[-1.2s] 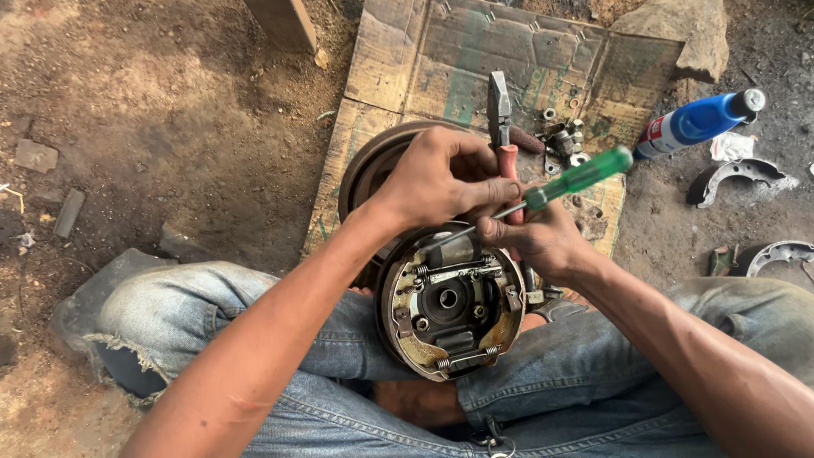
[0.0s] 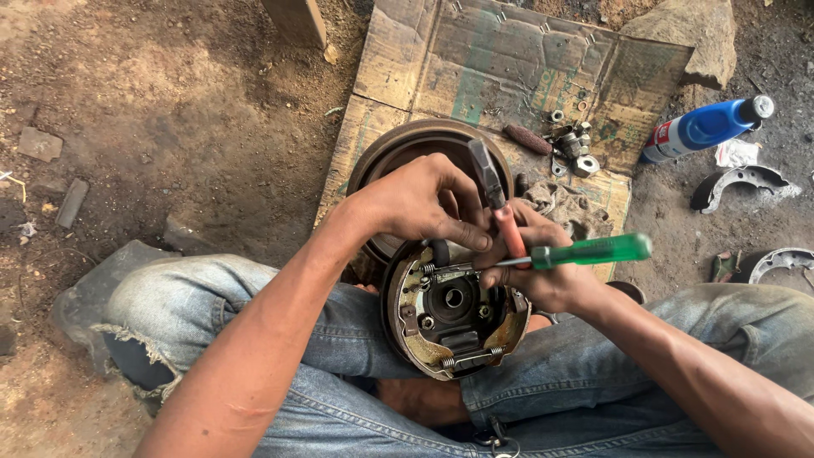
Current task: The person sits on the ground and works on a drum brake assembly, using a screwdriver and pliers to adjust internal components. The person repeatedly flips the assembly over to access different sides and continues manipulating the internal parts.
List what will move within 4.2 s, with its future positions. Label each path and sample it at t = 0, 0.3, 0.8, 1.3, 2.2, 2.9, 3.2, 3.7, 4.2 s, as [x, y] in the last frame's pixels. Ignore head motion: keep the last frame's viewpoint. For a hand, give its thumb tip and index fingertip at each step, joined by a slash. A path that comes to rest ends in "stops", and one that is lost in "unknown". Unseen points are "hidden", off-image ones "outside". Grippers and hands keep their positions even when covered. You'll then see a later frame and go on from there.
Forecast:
green-handled screwdriver: [547, 257] [531, 261] [532, 254] [531, 263] [545, 254] [532, 260] stops
red-handled pliers: [501, 211] [487, 215] [491, 216] [491, 221] hidden [478, 343] [467, 339] [458, 340] [464, 331]
left hand: [480, 250]/[476, 228] [465, 256]/[454, 227] [454, 265]/[458, 240] [459, 267]/[462, 247] [574, 280]/[641, 248] [564, 275]/[633, 244] stops
right hand: [484, 277]/[485, 263] [471, 276]/[469, 255] [470, 281]/[476, 263] [469, 281]/[472, 262] [501, 255]/[500, 226] [516, 410]/[486, 345] [484, 400]/[476, 346] [475, 411]/[454, 338] [486, 387]/[481, 332]

